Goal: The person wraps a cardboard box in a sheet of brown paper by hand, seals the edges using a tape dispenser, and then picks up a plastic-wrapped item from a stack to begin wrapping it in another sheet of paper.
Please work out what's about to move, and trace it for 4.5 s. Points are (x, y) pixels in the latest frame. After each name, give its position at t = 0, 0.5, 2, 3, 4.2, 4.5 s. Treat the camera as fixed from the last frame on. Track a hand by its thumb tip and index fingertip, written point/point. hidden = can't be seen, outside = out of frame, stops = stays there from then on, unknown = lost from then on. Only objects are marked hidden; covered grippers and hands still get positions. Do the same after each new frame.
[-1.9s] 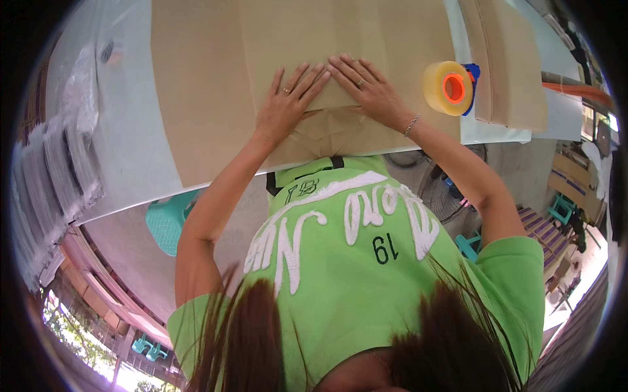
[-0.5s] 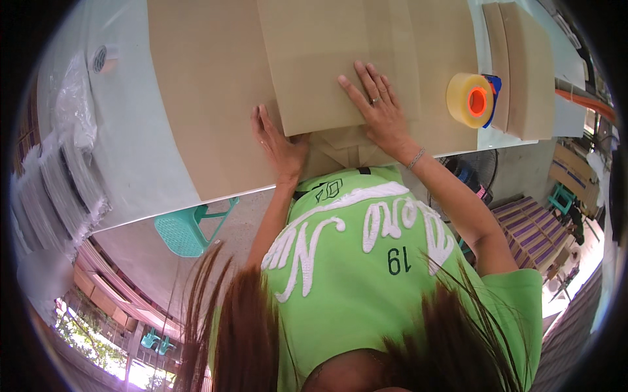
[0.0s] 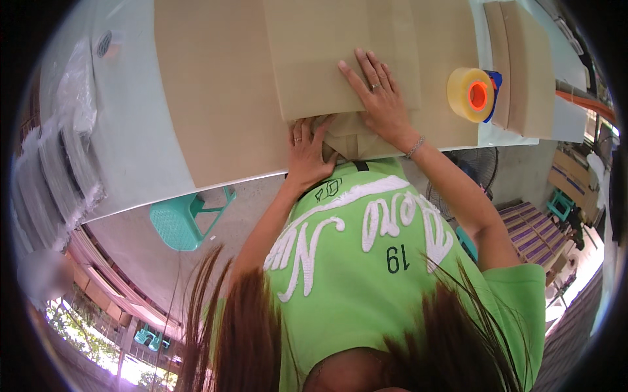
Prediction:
box wrapped in brown paper: (339, 49) (343, 50) (335, 46) (336, 37) (344, 36) (343, 40)
left hand: (335, 154)/(330, 116) (332, 129)/(338, 122) (334, 118)/(336, 118) (335, 113)/(334, 104) (347, 95)/(341, 87) (343, 93)/(338, 88)
right hand: (372, 99)/(343, 65) (351, 100)/(342, 63) (414, 107)/(387, 83) (362, 107)/(368, 99) (359, 96)/(359, 86) (402, 111)/(402, 88)

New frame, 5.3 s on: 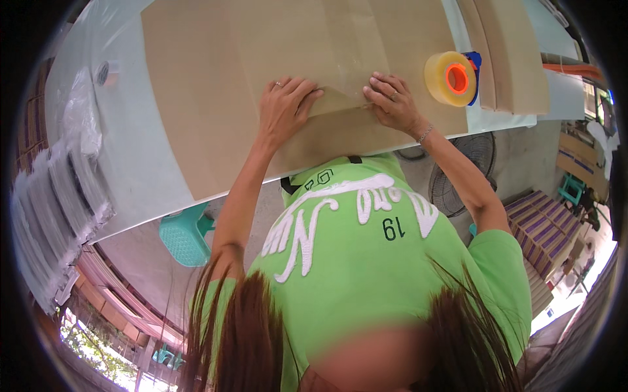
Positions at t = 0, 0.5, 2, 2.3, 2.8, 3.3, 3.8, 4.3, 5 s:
box wrapped in brown paper: (314, 47) (312, 44) (301, 37) (285, 31) (306, 25) (286, 9) (292, 11) (311, 26) (286, 32)
blue and orange tape dispenser: (453, 78) (453, 78) (453, 78) (453, 78) (453, 78) (454, 77) (456, 76) (457, 75) (357, 126)
left hand: (317, 94)/(310, 91) (318, 91)/(311, 88) (329, 135)/(324, 91) (328, 130)/(318, 88) (297, 85)/(274, 107) (283, 70)/(264, 99) (285, 71)/(265, 102) (294, 84)/(273, 110) (295, 91)/(274, 114)
right hand: (367, 103)/(365, 93) (333, 95)/(341, 86) (338, 95)/(331, 81) (347, 107)/(326, 88) (344, 99)/(322, 81) (339, 68)/(317, 50) (369, 40)/(357, 16) (458, 77)/(460, 56) (373, 75)/(334, 22)

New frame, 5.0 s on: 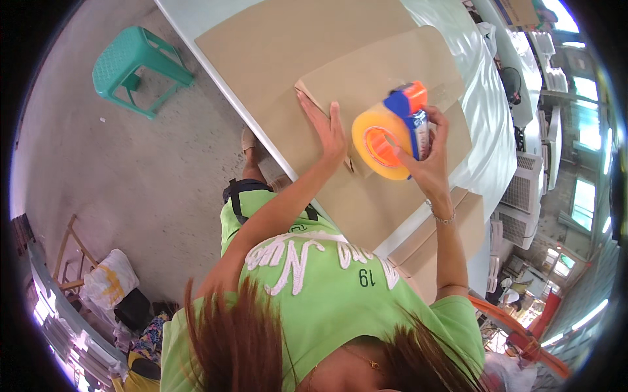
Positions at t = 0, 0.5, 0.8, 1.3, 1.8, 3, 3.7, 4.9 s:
box wrapped in brown paper: (378, 83) (389, 78) (391, 80) (391, 80) (391, 80) (391, 80) (385, 87) hidden
blue and orange tape dispenser: (392, 135) (365, 109) (366, 100) (365, 80) (359, 65) (353, 105) (390, 147) (415, 198)
left hand: (335, 102)/(301, 94) (337, 108)/(305, 99) (318, 100)/(297, 91) (353, 87)/(355, 101) (340, 81)/(338, 88) (296, 65)/(288, 54) (326, 106)/(300, 98) unknown
right hand: (396, 147)/(423, 107) (373, 147)/(379, 112) (374, 149)/(377, 115) (370, 143)/(367, 108) (358, 140)/(357, 103) (348, 103)/(343, 92) (369, 130)/(361, 114) (396, 206)/(394, 186)

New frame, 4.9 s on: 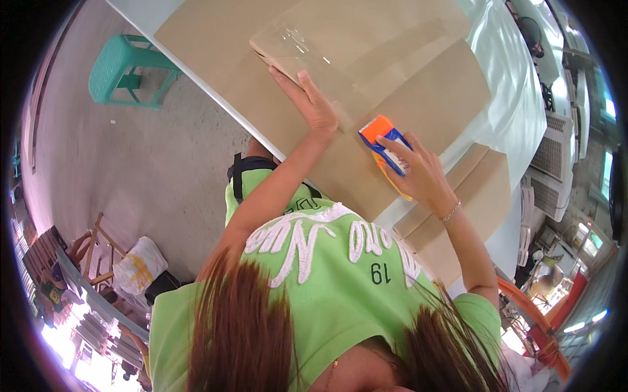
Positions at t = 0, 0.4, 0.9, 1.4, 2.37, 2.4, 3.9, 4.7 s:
box wrapped in brown paper: hidden (368, 34) (363, 20) (361, 20) (361, 20) (361, 20) (361, 20) (363, 31)
blue and orange tape dispenser: (390, 154) (404, 161) (366, 84) (287, 15) (358, 123) (355, 123) (344, 107) (361, 126)
right hand: (388, 167)/(383, 142) (384, 145)/(376, 132) (367, 104)/(370, 70) (286, 36)/(276, 4) (344, 166)/(342, 104) (340, 167)/(337, 104) (337, 119)/(334, 95) (347, 127)/(347, 109)

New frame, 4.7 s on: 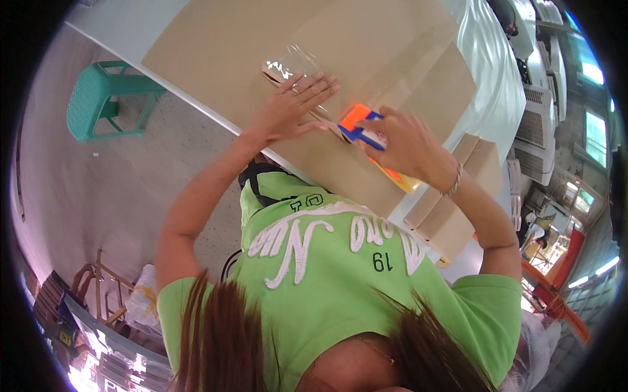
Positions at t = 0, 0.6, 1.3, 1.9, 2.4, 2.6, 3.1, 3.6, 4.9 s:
box wrapped in brown paper: (368, 47) (372, 50) (367, 44) (367, 52) (367, 52) (367, 52) (379, 44) (287, 32) (316, 42)
blue and orange tape dispenser: (376, 140) (392, 167) (417, 171) (415, 154) (416, 155) stops
left hand: (327, 127)/(338, 86) (346, 149)/(357, 104) (245, 58)/(229, 38) (278, 61)/(247, 58) (348, 174)/(342, 148) (269, 84)/(271, 74) (341, 25)/(332, 9) outside outside
right hand: (367, 145)/(362, 127) (392, 174)/(384, 153) (434, 159)/(427, 142) (438, 167)/(433, 156) (435, 169)/(439, 161) (421, 136)/(426, 123) (411, 98)/(403, 89) (190, 57)/(207, 49) (361, 78)/(371, 81)

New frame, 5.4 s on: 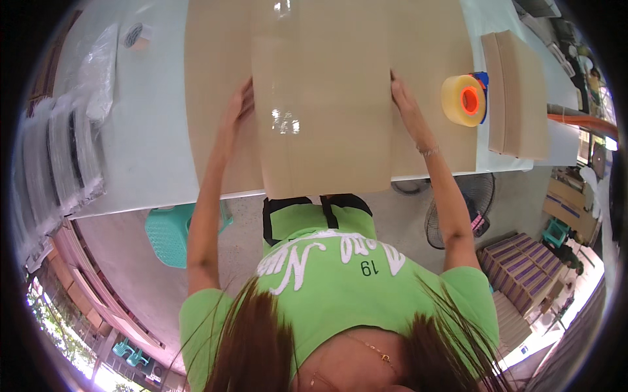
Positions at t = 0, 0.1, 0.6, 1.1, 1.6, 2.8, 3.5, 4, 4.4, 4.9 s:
box wrapped in brown paper: (322, 73) (318, 74) (318, 77) (321, 82) (328, 81) (309, 91) (290, 75) (302, 69) (311, 79) (325, 87)
left hand: (242, 93)/(248, 76) (240, 137)/(236, 112) (256, 151)/(282, 121) (272, 137)/(245, 112) (282, 173)/(289, 161) (266, 181)/(281, 173) (272, 200)/(282, 185) (254, 175)/(259, 149) (299, 204)/(298, 179) (257, 132)/(270, 136)
right hand: (389, 87)/(393, 67) (394, 115)/(395, 88) (383, 137)/(357, 113) (355, 134)/(386, 113) (375, 164)/(366, 150) (352, 174)/(334, 166) (317, 195)/(304, 176) (356, 166)/(351, 146) (318, 207)/(319, 178) (388, 125)/(381, 143)

